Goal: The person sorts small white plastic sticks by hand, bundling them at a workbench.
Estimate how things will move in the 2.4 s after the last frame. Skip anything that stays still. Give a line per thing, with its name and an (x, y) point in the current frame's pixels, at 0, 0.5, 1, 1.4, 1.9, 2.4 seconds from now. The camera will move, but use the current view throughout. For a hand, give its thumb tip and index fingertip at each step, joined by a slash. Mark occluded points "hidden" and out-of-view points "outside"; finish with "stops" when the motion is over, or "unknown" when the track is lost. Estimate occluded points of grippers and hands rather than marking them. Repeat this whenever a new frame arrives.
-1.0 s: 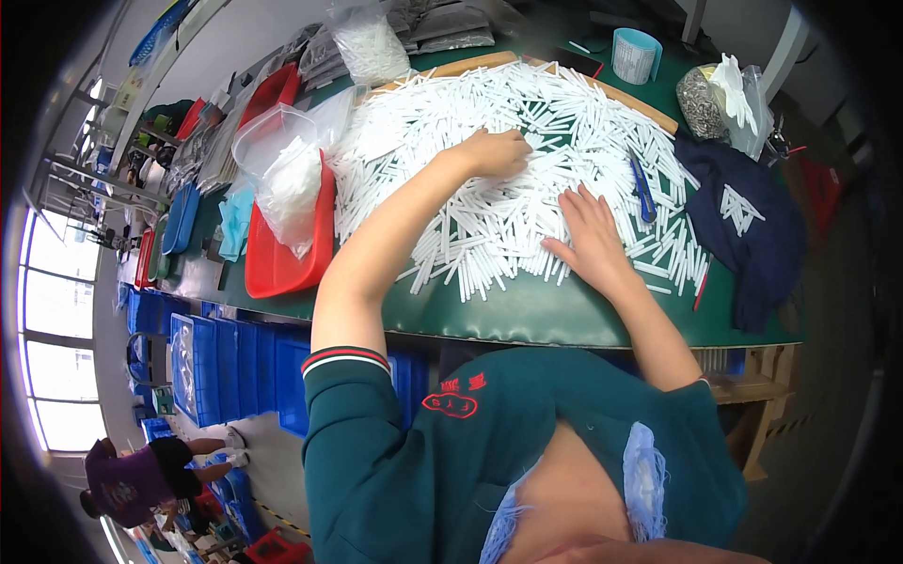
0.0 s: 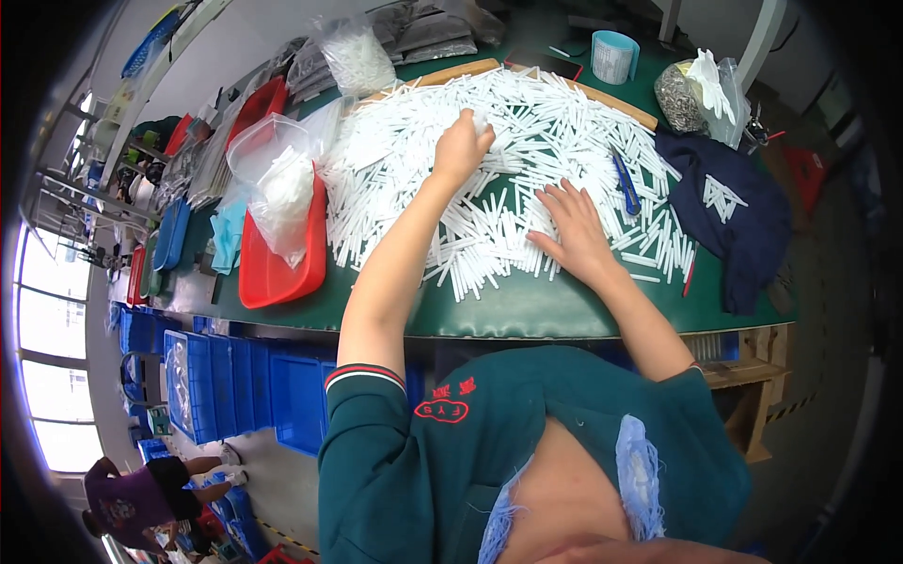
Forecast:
bundle of white plastic sticks: (480, 125) (502, 180) (504, 188) (499, 205) (495, 235) (479, 252)
left hand: (494, 139)/(478, 128) (518, 155)/(519, 154) (518, 163)/(523, 160) (506, 182)/(519, 180) (482, 227)/(504, 216) (421, 221)/(496, 208)
right hand: (533, 237)/(543, 194) (490, 208)/(485, 130) (495, 208)/(479, 149) (494, 229)/(475, 157) (513, 276)/(511, 195) (522, 308)/(500, 237)

